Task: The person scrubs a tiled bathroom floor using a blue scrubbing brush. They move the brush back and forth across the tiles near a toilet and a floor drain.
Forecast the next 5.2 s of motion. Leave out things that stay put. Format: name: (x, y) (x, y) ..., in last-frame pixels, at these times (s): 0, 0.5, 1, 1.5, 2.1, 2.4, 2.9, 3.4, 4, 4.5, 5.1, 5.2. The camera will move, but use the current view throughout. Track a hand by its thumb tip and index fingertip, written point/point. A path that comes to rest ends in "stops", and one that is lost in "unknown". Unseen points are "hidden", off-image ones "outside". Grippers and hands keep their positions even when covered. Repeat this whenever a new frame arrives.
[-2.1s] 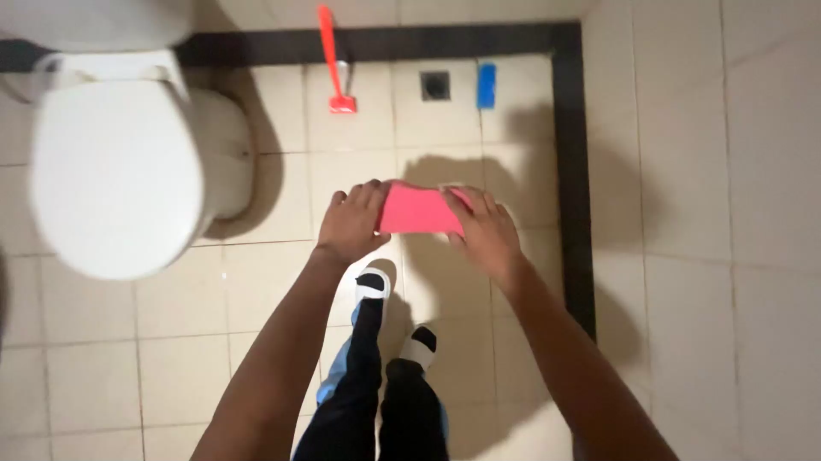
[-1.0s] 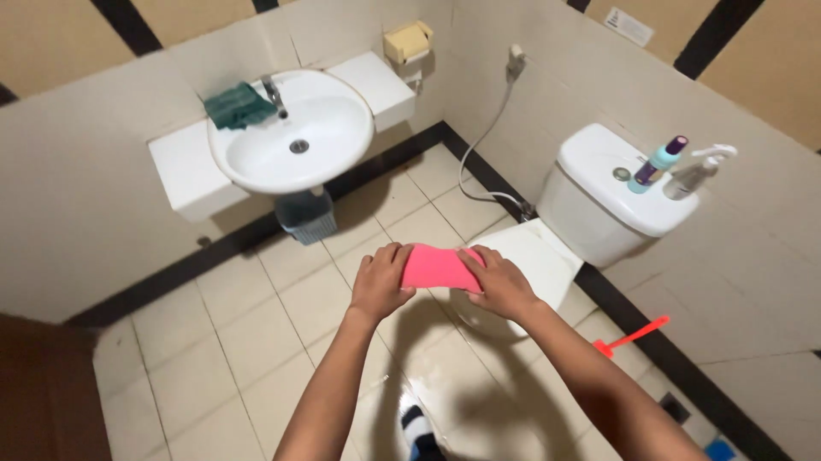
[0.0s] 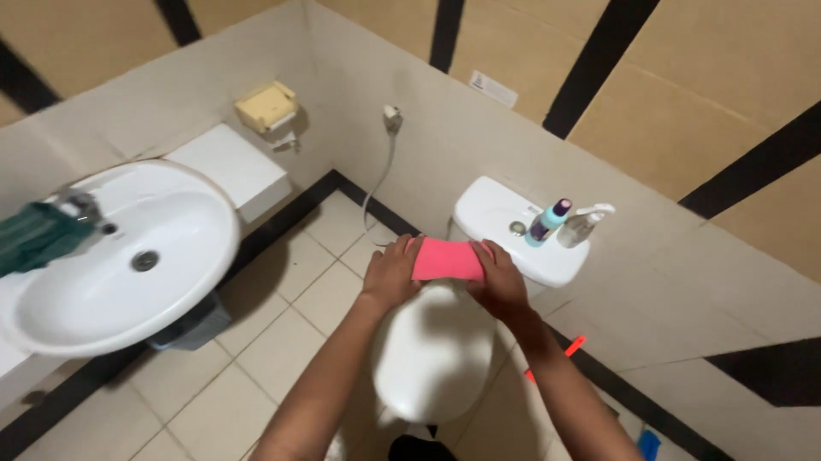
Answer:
pink sponge: (448, 260) (471, 245) (490, 209) (492, 216) (492, 216) (492, 216) (492, 216) (492, 216) (492, 216) hidden hidden hidden
left hand: (416, 283)/(418, 236) (447, 249)/(456, 226) (466, 220)/(478, 188) (468, 249)/(488, 232) outside outside outside outside outside outside outside outside
right hand: (470, 287)/(475, 246) (490, 267)/(496, 237) (491, 236)/(509, 206) (478, 259)/(493, 229) outside outside outside outside outside outside outside outside

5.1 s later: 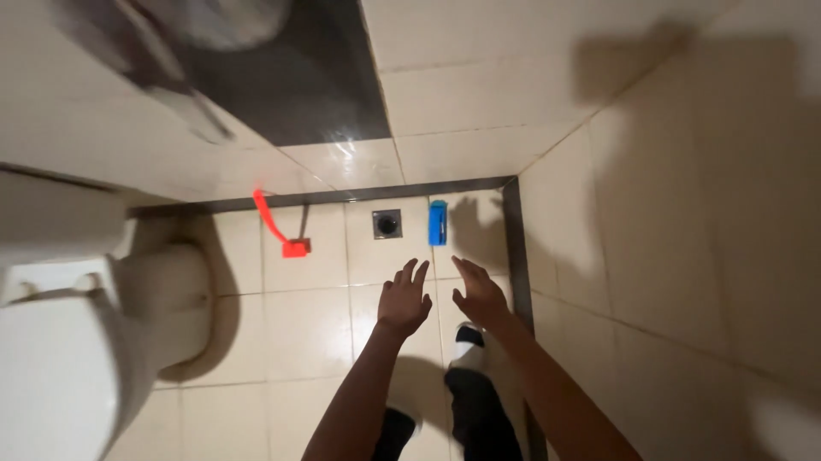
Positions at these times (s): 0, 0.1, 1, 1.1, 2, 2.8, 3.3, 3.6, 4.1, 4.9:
blue scrubbing brush: (437, 223) (437, 223) (385, 277) (381, 285) (360, 255) (290, 339) (290, 340) (289, 344) (290, 340) (284, 334)
left hand: (427, 299)/(423, 262) (426, 287)/(422, 254) (368, 293)/(363, 267) (359, 296)/(354, 267) (351, 268)/(347, 258) (293, 350)/(284, 343) (295, 356)/(281, 346) (297, 364)/(279, 357) (299, 362)/(280, 353) (285, 350)/(270, 343)
right hand: (456, 290)/(457, 256) (448, 282)/(451, 251) (398, 259)/(376, 252) (384, 269)/(362, 266) (359, 255)/(342, 250) (293, 332)/(272, 346) (296, 332)/(278, 339) (298, 336)/(271, 333) (301, 331)/(278, 332) (290, 318)/(273, 329)

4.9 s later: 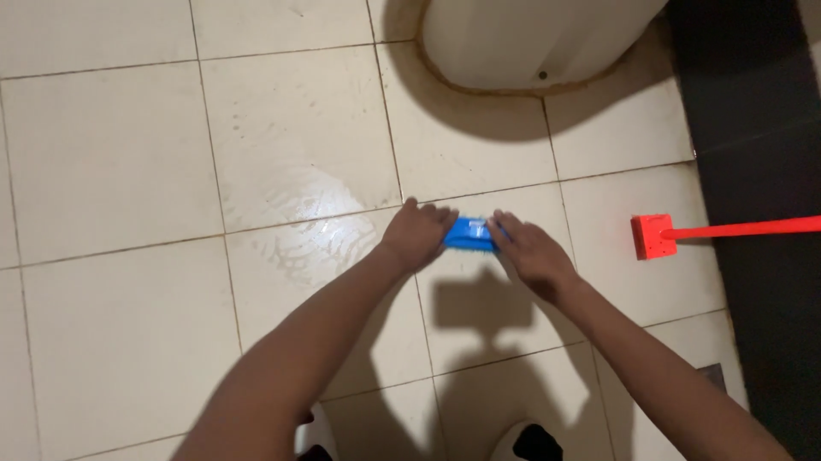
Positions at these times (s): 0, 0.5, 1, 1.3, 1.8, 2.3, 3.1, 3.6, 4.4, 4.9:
blue scrubbing brush: (471, 234) (485, 212) (495, 212) (492, 253) (494, 253) (494, 238) (486, 254) (487, 258) (485, 222) (490, 243)
left hand: (441, 238)/(452, 210) (453, 219)/(468, 195) (462, 217)/(469, 200) (460, 259)/(468, 243) (462, 259)/(473, 242) (463, 243)/(468, 230) (457, 265)/(468, 244) (456, 266)/(470, 246) (458, 227)/(467, 211) (456, 251)/(466, 238)
right hand: (511, 248)/(489, 219) (523, 227)/(503, 195) (531, 231)/(514, 195) (541, 269)/(512, 242) (539, 265)/(517, 234) (542, 252)/(515, 218) (536, 276)/(511, 245) (529, 281)/(517, 247) (528, 258)/(512, 210) (536, 282)/(514, 234)

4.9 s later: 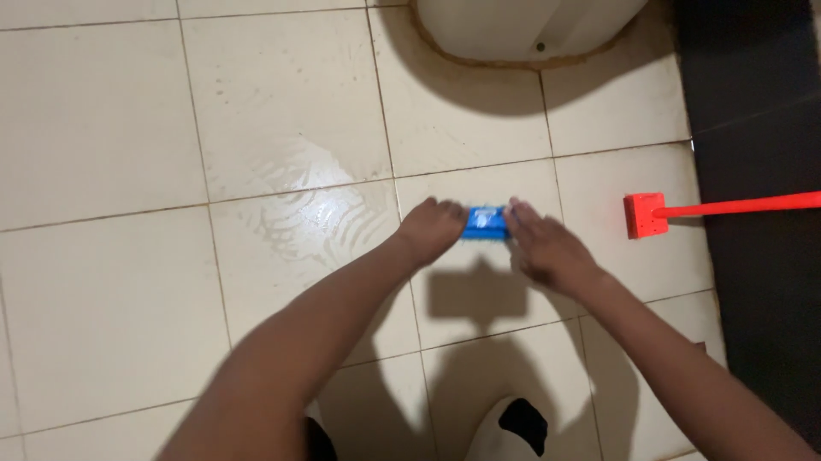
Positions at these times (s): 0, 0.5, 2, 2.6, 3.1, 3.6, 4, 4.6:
blue scrubbing brush: (482, 223) (473, 235) (484, 205) (487, 208) (490, 196) (482, 191) (469, 214) (464, 213)
left hand: (448, 230)/(459, 217) (444, 245)/(452, 228) (451, 216)/(458, 208) (456, 215)/(466, 202) (458, 203)/(468, 191) (451, 200)/(459, 185) (440, 228)/(447, 214) (435, 229)/(440, 218)
right hand: (526, 262)/(506, 213) (520, 276)/(498, 222) (518, 238)/(515, 185) (523, 240)/(519, 189) (523, 230)/(521, 177) (519, 228)/(509, 174) (514, 250)/(496, 199) (509, 251)/(488, 197)

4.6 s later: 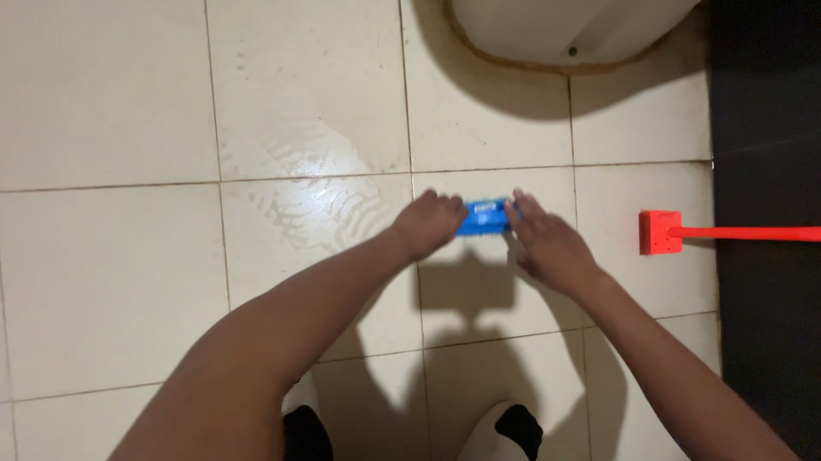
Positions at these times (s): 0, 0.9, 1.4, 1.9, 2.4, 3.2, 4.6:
blue scrubbing brush: (480, 218) (501, 214) (511, 214) (507, 216) (487, 230) (477, 203) (465, 216)
left hand: (448, 231)/(455, 220) (467, 220)/(476, 213) (475, 221)/(485, 212) (476, 222)/(484, 213) (454, 240)/(463, 230) (444, 209)/(453, 201) (427, 231)/(446, 210)
right hand: (521, 260)/(506, 204) (537, 251)/(533, 200) (546, 252)/(543, 202) (544, 258)/(538, 205) (527, 272)/(514, 219) (514, 238)/(509, 185) (514, 263)/(501, 210)

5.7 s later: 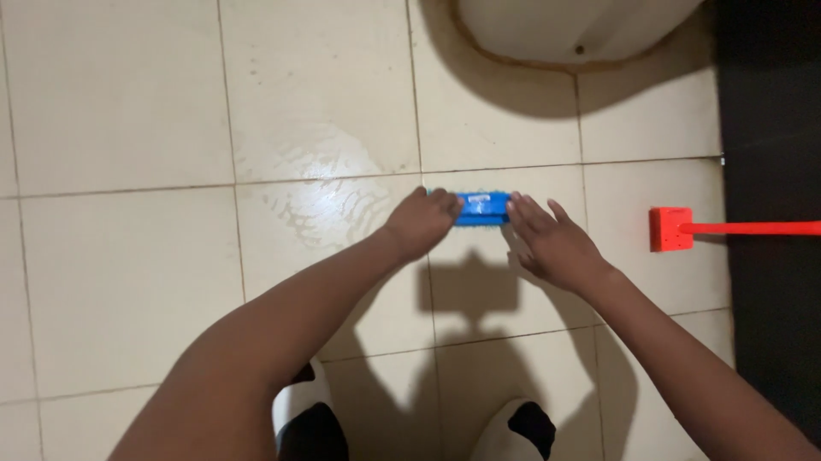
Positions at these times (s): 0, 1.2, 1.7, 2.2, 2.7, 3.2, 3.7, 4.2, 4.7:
blue scrubbing brush: (476, 209) (483, 219) (486, 219) (491, 206) (493, 203) (493, 201) (491, 196) (491, 191) (490, 208)
left hand: (445, 218)/(456, 201) (451, 230)/(464, 215) (458, 222)/(465, 213) (461, 208)/(466, 199) (471, 200)/(465, 202) (468, 204)/(469, 198) (470, 196)/(466, 193) (472, 192)/(470, 189) (468, 209)/(466, 205)
right hand: (523, 256)/(513, 204) (548, 231)/(512, 211) (540, 229)/(519, 209) (541, 216)/(532, 207) (542, 208)/(534, 199) (542, 206)/(533, 200) (538, 207)/(531, 198) (539, 202)/(531, 193) (540, 225)/(529, 215)

